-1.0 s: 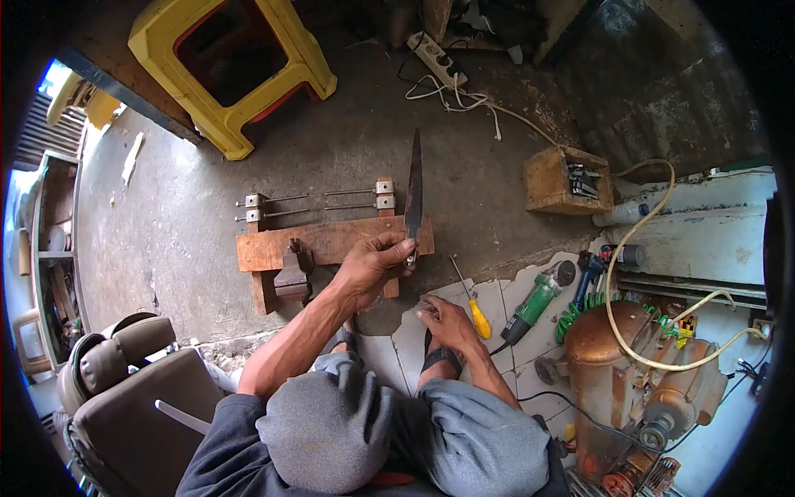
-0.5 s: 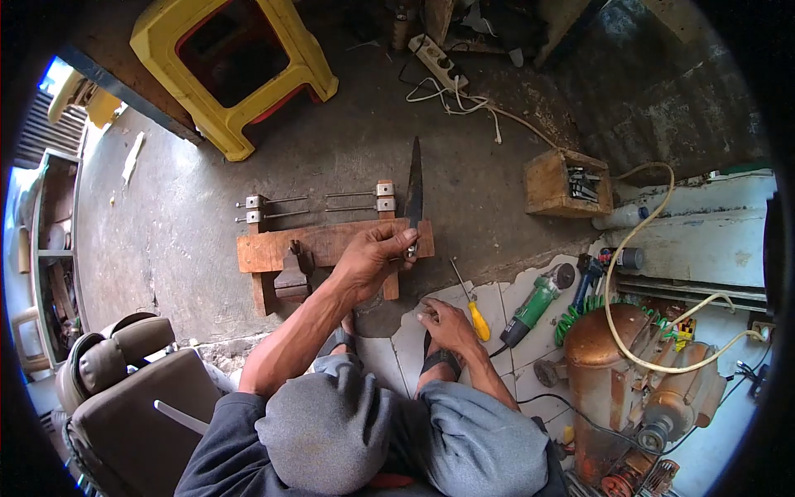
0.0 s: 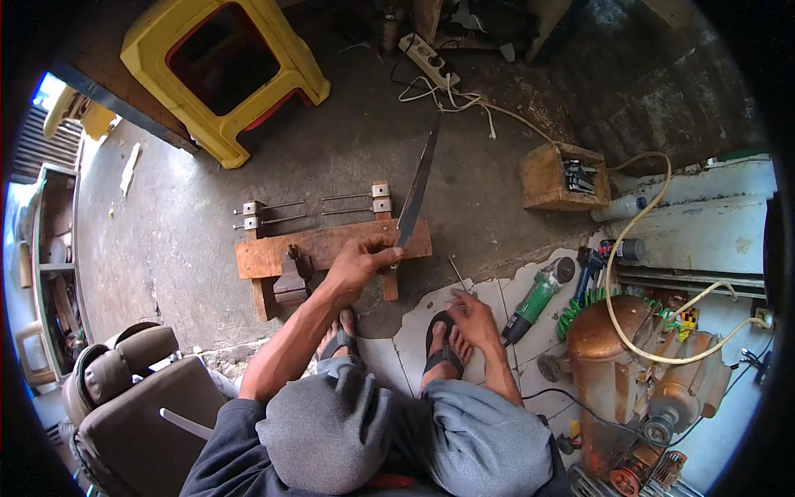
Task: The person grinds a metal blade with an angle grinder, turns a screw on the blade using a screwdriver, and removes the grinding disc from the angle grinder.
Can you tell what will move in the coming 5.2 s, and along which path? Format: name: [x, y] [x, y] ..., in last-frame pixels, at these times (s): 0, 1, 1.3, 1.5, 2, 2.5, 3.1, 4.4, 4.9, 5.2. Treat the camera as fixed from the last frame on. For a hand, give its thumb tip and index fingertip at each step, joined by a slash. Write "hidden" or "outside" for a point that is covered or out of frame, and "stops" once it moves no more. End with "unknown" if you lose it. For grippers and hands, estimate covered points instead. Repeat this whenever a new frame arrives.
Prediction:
long metal knife blade: [415, 196] [424, 203] [423, 203] [417, 209] [396, 225] [393, 231] stops
green angle grinder: [535, 301] [535, 301] [535, 301] [535, 301] [542, 295] [515, 302] [464, 323] [479, 316] [453, 354] [455, 338]
small dark grinding disc: [564, 268] [564, 268] [564, 268] [564, 268] [564, 268] [558, 266] [516, 276] hidden [491, 312] [500, 285]
left hand: [402, 251]/[404, 251] [402, 270]/[404, 267] [399, 273]/[399, 269] [394, 275]/[396, 270] [364, 300]/[359, 289] [467, 297]/[462, 255] [493, 312]/[481, 262] [489, 333]/[482, 289] [480, 339]/[476, 300] [480, 320]/[469, 286]
right hand: [449, 305]/[454, 293] [442, 323]/[447, 307] [442, 322]/[446, 307] [444, 323]/[450, 308] [526, 301]/[554, 307] [507, 305]/[510, 298] [559, 275]/[540, 270] [524, 260]/[513, 258] [492, 288]/[486, 282] [500, 287]/[511, 282]

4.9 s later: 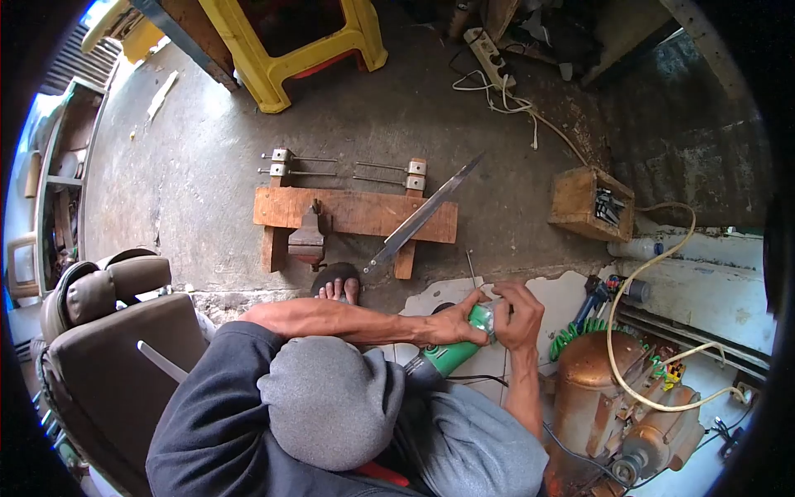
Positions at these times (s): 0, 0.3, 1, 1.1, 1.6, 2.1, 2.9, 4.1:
green angle grinder: [455, 347] [460, 331] [462, 326] [463, 326] [467, 323] [465, 323] [467, 319] [498, 273]
small dark grinding disc: [502, 313] [515, 289] [518, 287] [520, 286] [518, 287] [519, 285] [504, 280] [560, 285]
left hand: [485, 338]/[488, 299] [490, 319]/[484, 284] [487, 317]/[483, 284] [490, 316]/[485, 282] [493, 317]/[488, 286] [490, 314]/[485, 285] [485, 309]/[481, 282] [512, 245]/[493, 229]
right hand: [508, 290]/[503, 283] [516, 290]/[527, 289] [528, 305]/[559, 270] [515, 311]/[541, 269] [524, 306]/[559, 273] [511, 309]/[545, 269] [515, 284]/[504, 276] [560, 294]/[556, 295]

